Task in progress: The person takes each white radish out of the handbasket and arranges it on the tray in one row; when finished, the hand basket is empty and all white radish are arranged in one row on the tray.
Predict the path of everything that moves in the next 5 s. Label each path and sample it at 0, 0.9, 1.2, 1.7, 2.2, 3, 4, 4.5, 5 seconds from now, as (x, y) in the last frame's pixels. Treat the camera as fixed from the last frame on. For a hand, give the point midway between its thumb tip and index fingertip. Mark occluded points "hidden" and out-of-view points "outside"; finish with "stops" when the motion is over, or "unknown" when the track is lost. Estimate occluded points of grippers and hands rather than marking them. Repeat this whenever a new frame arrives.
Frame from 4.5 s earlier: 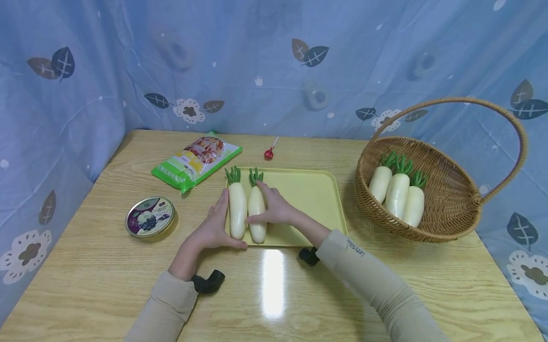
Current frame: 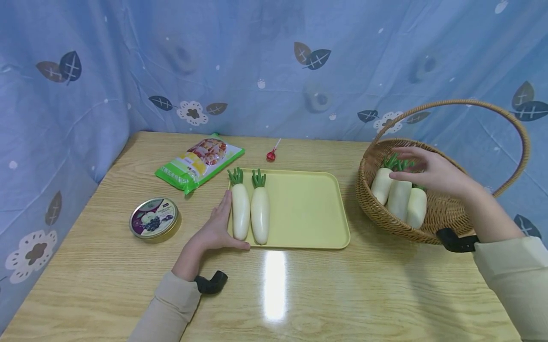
white radish with green leaves: (399, 197) (399, 197) (399, 197) (399, 197) (400, 198) (403, 197) (414, 187) (420, 187) (420, 188)
right hand: (397, 161) (403, 166) (403, 170) (400, 177) (397, 181) (395, 184) (408, 166) (415, 165) (416, 167)

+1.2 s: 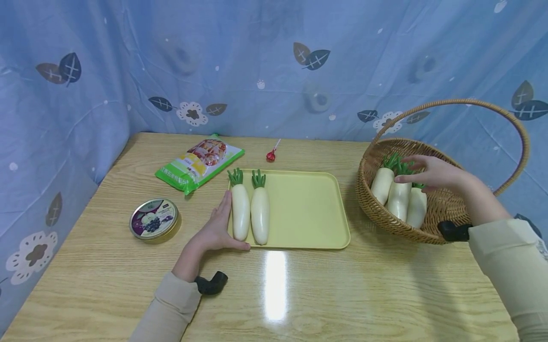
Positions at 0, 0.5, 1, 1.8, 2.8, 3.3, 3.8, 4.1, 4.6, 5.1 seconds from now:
white radish with green leaves: (399, 197) (399, 197) (399, 198) (403, 197) (413, 187) (419, 187) (419, 188) (419, 191) (408, 193) (385, 199)
right hand: (402, 170) (399, 177) (397, 181) (395, 184) (408, 166) (415, 165) (416, 167) (415, 168) (403, 170) (379, 174)

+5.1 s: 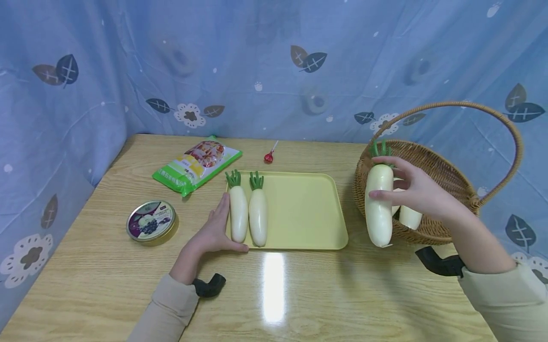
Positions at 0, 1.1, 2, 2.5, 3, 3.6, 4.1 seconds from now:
white radish with green leaves: (379, 201) (330, 205) (302, 207) (291, 209) (284, 212) (279, 213) (276, 214)
right hand: (376, 176) (324, 182) (296, 189) (286, 192) (280, 195) (273, 197) (270, 198)

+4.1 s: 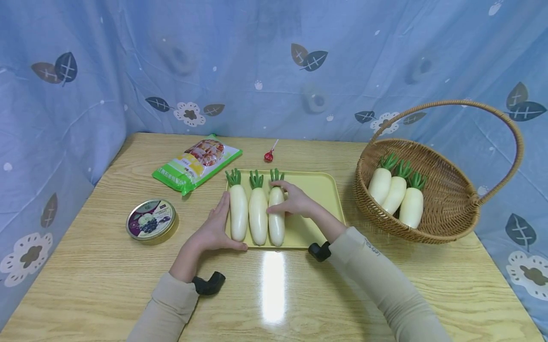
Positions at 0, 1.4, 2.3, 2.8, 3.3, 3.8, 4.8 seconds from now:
right hand: (270, 197) (276, 192) (292, 183) (308, 177) (334, 167) (359, 162) (405, 155)

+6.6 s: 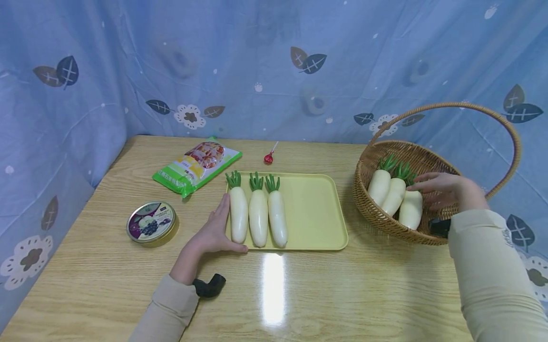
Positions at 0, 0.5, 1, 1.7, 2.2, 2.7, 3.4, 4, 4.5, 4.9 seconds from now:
white radish with green leaves: (411, 207) (411, 207) (410, 208) (412, 207) (418, 200) (417, 192) (415, 192) (413, 196) (405, 202) (393, 205)
right hand: (416, 183) (411, 189) (409, 195) (410, 196) (414, 187) (413, 177) (412, 173) (410, 174) (396, 179) (381, 183)

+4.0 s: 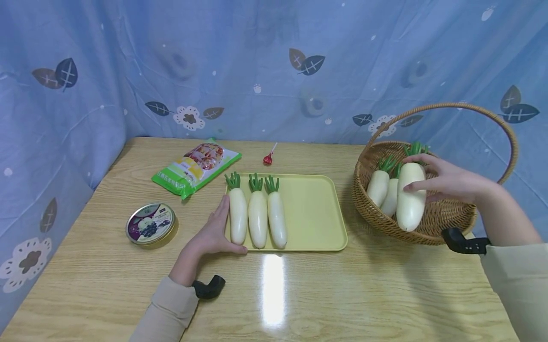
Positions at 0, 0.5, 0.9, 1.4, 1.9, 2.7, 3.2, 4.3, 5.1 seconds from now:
white radish with green leaves: (411, 194) (398, 199) (384, 203) (366, 206) (348, 208) (319, 209) (309, 213) (294, 217) (292, 217)
right hand: (409, 174) (395, 179) (380, 184) (361, 185) (341, 189) (313, 192) (303, 198) (287, 203) (283, 203)

